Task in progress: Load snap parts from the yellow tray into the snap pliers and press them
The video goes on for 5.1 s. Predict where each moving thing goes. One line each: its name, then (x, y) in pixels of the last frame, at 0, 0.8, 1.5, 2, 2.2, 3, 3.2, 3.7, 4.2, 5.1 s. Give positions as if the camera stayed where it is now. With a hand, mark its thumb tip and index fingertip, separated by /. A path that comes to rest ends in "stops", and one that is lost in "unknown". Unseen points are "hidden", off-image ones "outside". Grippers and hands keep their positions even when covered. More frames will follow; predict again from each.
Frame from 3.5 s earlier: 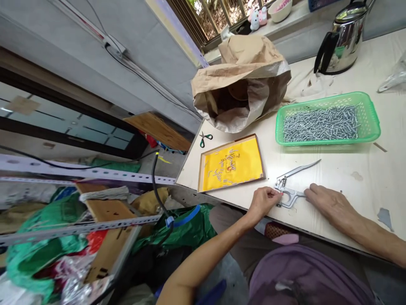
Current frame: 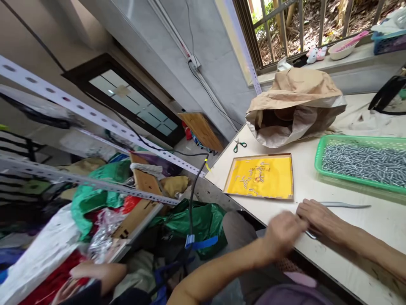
silver snap pliers: (320, 213) (323, 220) (327, 224) (336, 229) (337, 228) (338, 231) (339, 233) (337, 233) (354, 240) (356, 233)
left hand: (295, 217)/(298, 213) (259, 182)/(260, 186) (270, 187)/(272, 190) (312, 234)/(308, 236) (311, 236)/(307, 237) (316, 243)/(308, 242) (318, 245)/(309, 244) (318, 245)/(308, 245) (337, 254)/(337, 225) (340, 242)/(347, 227)
right hand: (298, 213)/(298, 220) (338, 233)/(337, 239) (341, 236)/(336, 242) (346, 243)/(341, 248) (349, 244)/(341, 247) (348, 248)/(336, 245) (340, 247)/(330, 211) (341, 244)/(338, 219) (344, 245)/(343, 227) (357, 239)/(351, 226)

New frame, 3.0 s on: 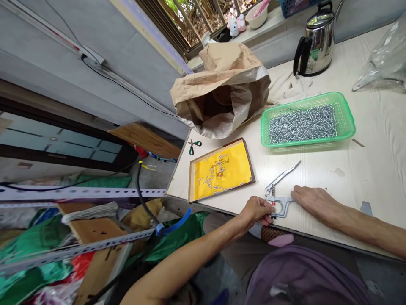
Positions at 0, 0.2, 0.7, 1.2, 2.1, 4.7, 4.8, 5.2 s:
silver snap pliers: (283, 195) (283, 196) (282, 197) (293, 197) (293, 190) hidden (232, 232) (280, 192)
left hand: (279, 209)/(273, 211) (280, 210)/(274, 212) (281, 210)/(274, 213) (295, 210)/(290, 186) (295, 199)/(298, 185) (208, 185)/(211, 188) (207, 185)/(213, 185) (266, 199)/(264, 200)
right hand: (302, 200)/(293, 203) (297, 203)/(284, 177) (297, 200)/(291, 181) (300, 199)/(295, 185) (306, 191)/(300, 182) (235, 219)/(204, 221) (202, 197)/(180, 183) (291, 204)/(288, 199)

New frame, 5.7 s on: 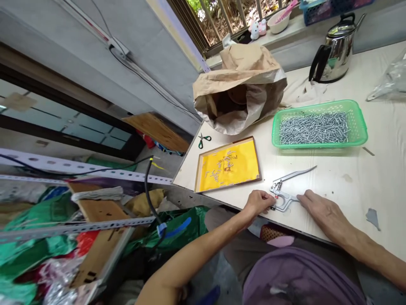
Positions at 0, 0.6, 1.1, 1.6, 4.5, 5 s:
silver snap pliers: (287, 193) (286, 194) (286, 194) (300, 190) hidden (286, 188)
left hand: (275, 200)/(274, 202) (275, 202)/(274, 205) (275, 203)/(273, 207) (300, 202)/(300, 178) (228, 165)/(230, 169) (275, 195)/(272, 197)
right hand: (311, 203)/(300, 204) (301, 201)/(296, 173) (301, 199)/(298, 179) (306, 198)/(300, 180) unknown

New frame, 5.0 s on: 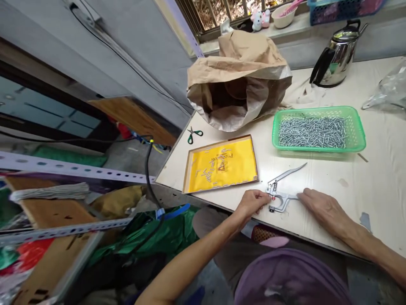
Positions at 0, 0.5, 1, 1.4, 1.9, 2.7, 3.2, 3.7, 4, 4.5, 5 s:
silver snap pliers: (284, 191) (285, 193) (285, 195) (284, 195) (297, 192) (282, 191) (283, 195) (285, 194) (286, 194) (288, 195) (288, 199)
left hand: (273, 199)/(270, 201) (273, 203)/(272, 206) (274, 206)/(272, 209) (274, 205)/(272, 209) (296, 196)/(296, 186) (317, 221)/(312, 199) (231, 177)/(235, 177) (224, 166)/(226, 168) (226, 169)/(229, 170) (274, 201)/(273, 202) (278, 209)/(276, 212)
right hand: (308, 199)/(302, 206) (306, 198)/(301, 204) (296, 199)/(292, 172) (297, 197)/(297, 186) (302, 191)/(300, 189) (297, 169)/(294, 173) (270, 183)/(268, 190) unknown

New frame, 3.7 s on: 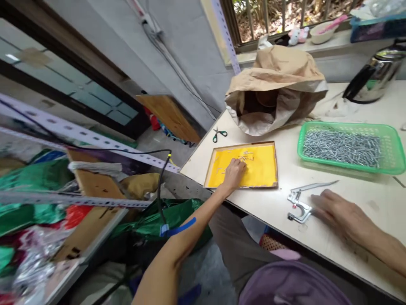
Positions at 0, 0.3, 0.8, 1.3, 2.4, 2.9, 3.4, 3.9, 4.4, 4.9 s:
silver snap pliers: (306, 206) (307, 206) (310, 208) (308, 211) (309, 218) (310, 220) (310, 220) (324, 217) (325, 204) (304, 213)
small metal snap part: hidden hidden (294, 211) (296, 216) (295, 226) (296, 227) (296, 227) hidden hidden hidden
left hand: (245, 167)/(246, 170) (248, 171)/(250, 172) (294, 211)/(292, 212) (297, 220)/(294, 223) (296, 230)/(293, 233) (296, 230)/(294, 234) (297, 228)/(294, 231) (322, 225)/(325, 206) (324, 219)/(327, 204) (353, 268)/(346, 242)

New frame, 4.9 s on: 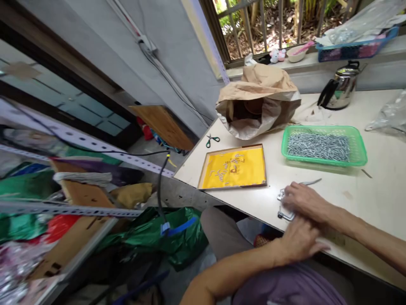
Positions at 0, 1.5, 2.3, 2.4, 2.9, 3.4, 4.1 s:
silver snap pliers: (289, 204) (294, 201) (295, 201) (295, 202) (294, 203) (293, 203) (305, 202)
left hand: (331, 247)/(325, 226) (282, 203)/(280, 205) (282, 208)/(278, 212) (283, 209)/(279, 212) (283, 211)/(279, 212) (282, 211)/(277, 213) (303, 206)/(302, 202)
right hand: (289, 197)/(288, 200) (313, 209)/(307, 214) (312, 211)/(304, 214) (312, 211)/(304, 213) (305, 210)/(303, 188) (306, 208)/(305, 191) (313, 203)/(312, 207)

